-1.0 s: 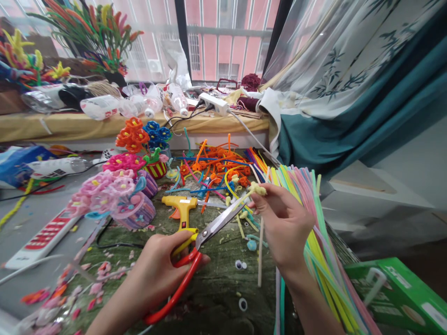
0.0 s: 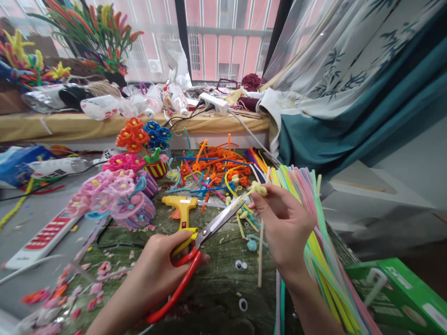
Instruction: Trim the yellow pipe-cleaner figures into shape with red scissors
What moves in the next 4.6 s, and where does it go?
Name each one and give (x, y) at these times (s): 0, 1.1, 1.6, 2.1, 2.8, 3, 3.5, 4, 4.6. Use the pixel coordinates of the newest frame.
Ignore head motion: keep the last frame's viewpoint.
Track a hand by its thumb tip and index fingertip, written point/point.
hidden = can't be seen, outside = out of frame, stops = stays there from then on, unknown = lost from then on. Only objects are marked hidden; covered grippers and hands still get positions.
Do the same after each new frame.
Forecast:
left hand: (205, 254)/(186, 265) (204, 254)/(182, 266) (203, 255)/(182, 268) (203, 256)/(180, 269) (198, 249)/(192, 252) (199, 250)/(188, 253) (206, 250)/(190, 258) (207, 249)/(188, 263) (206, 252)/(190, 265)

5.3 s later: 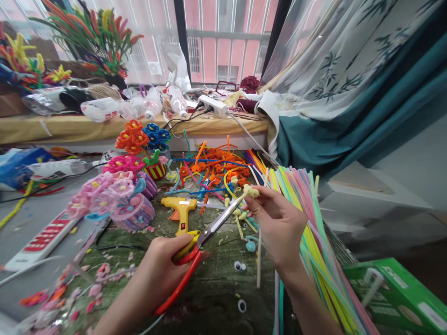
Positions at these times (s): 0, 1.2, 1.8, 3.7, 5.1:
red and yellow scissors: (203, 236) (203, 234) (203, 234) hidden (198, 228)
pale yellow pipe-cleaner figure: (251, 192) (248, 192) (245, 194) (242, 195) (244, 191)

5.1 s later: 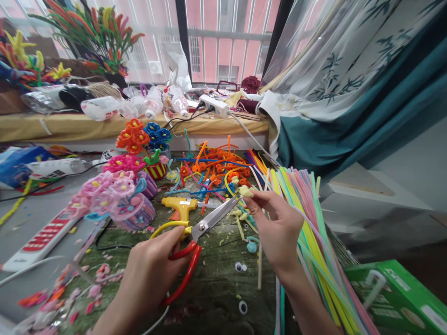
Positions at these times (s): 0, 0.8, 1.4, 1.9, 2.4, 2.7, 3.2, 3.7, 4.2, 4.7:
red and yellow scissors: (199, 229) (200, 230) (201, 228) (200, 228) (200, 226) (208, 216) (207, 215) (197, 212) (198, 215) (198, 217)
left hand: (185, 244)/(181, 254) (185, 245)/(182, 253) (186, 245)/(184, 252) (187, 245)/(182, 254) (188, 240)/(183, 251) (198, 226)/(194, 231) (202, 226)/(192, 230) (197, 223)/(186, 226) (198, 225)/(185, 223) (197, 224)/(185, 227)

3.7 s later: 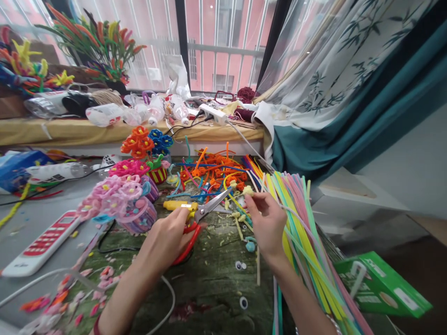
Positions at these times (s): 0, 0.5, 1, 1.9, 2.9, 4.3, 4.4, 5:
red and yellow scissors: (200, 214) (201, 216) (201, 218) (201, 219) (196, 217) (192, 219) stops
pale yellow pipe-cleaner figure: (248, 191) (244, 194) (245, 193) (245, 194) (243, 193) (238, 200) (238, 200) (234, 203)
left hand: (199, 224)/(189, 227) (202, 225)/(189, 224) (200, 225)/(189, 228) (197, 226)/(186, 235) (192, 224)/(185, 220) (177, 226)/(180, 217) (177, 226)/(180, 219) (173, 222)/(176, 225)
right hand: (247, 197)/(248, 200) (244, 201)/(243, 201) (245, 202)/(245, 202) (245, 203)/(245, 203) (245, 200)/(243, 198) (239, 204)/(239, 205) (239, 204)/(238, 206) (237, 206)/(237, 208)

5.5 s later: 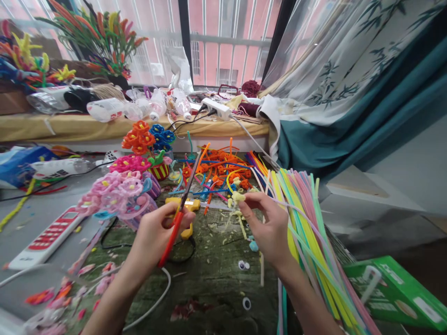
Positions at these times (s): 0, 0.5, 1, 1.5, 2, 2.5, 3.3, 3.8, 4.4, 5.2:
red and yellow scissors: (181, 210) (200, 210) (198, 216) (198, 225) (201, 225) (196, 220) (200, 214) (210, 222) stops
pale yellow pipe-cleaner figure: (238, 197) (229, 205) (224, 211) (222, 226) (221, 229) (225, 216) (232, 205) (254, 189) stops
left hand: (200, 216)/(189, 222) (218, 224)/(209, 240) (222, 230)/(214, 256) (221, 248)/(208, 269) (224, 247)/(210, 274) (219, 239)/(206, 271) (211, 223)/(211, 250) (208, 242)/(201, 233) (207, 231)/(196, 237) (205, 228)/(194, 236)
right hand: (240, 203)/(241, 204) (232, 212)/(232, 210) (230, 222)/(231, 214) (218, 237)/(216, 224) (219, 237)/(220, 231) (218, 232)/(219, 226) (233, 210)/(233, 203) (255, 194)/(258, 191) (261, 192)/(265, 189) (260, 192)/(264, 189)

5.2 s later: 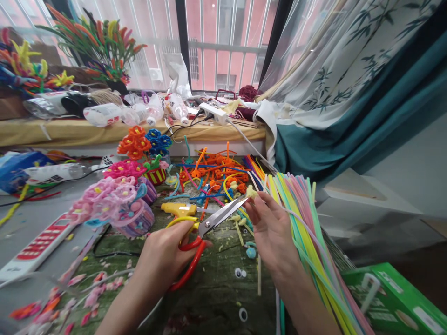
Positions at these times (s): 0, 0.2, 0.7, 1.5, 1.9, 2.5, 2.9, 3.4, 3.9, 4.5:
red and yellow scissors: (205, 227) (204, 227) (201, 221) (175, 213) (173, 213) (166, 214) (173, 209) (187, 224) (187, 228) (186, 228)
pale yellow pipe-cleaner figure: (251, 192) (251, 192) (253, 191) (225, 212) (221, 210) (216, 228) (225, 213) (229, 208) (233, 207) (234, 206)
left hand: (201, 236)/(189, 244) (203, 238)/(188, 246) (204, 239)/(192, 242) (201, 221)/(198, 241) (196, 219)/(191, 247) (196, 217)/(183, 241) (192, 215)/(184, 236) (185, 237)/(176, 236) (184, 240)/(169, 245) (183, 240)/(166, 247)
right hand: (255, 198)/(259, 195) (255, 198)/(259, 195) (255, 198)/(259, 196) (226, 217)/(230, 216) (230, 210)/(225, 201) (211, 243)/(211, 219) (220, 221)/(220, 208) (227, 212)/(224, 203) (233, 211)/(231, 200) (236, 210)/(234, 198)

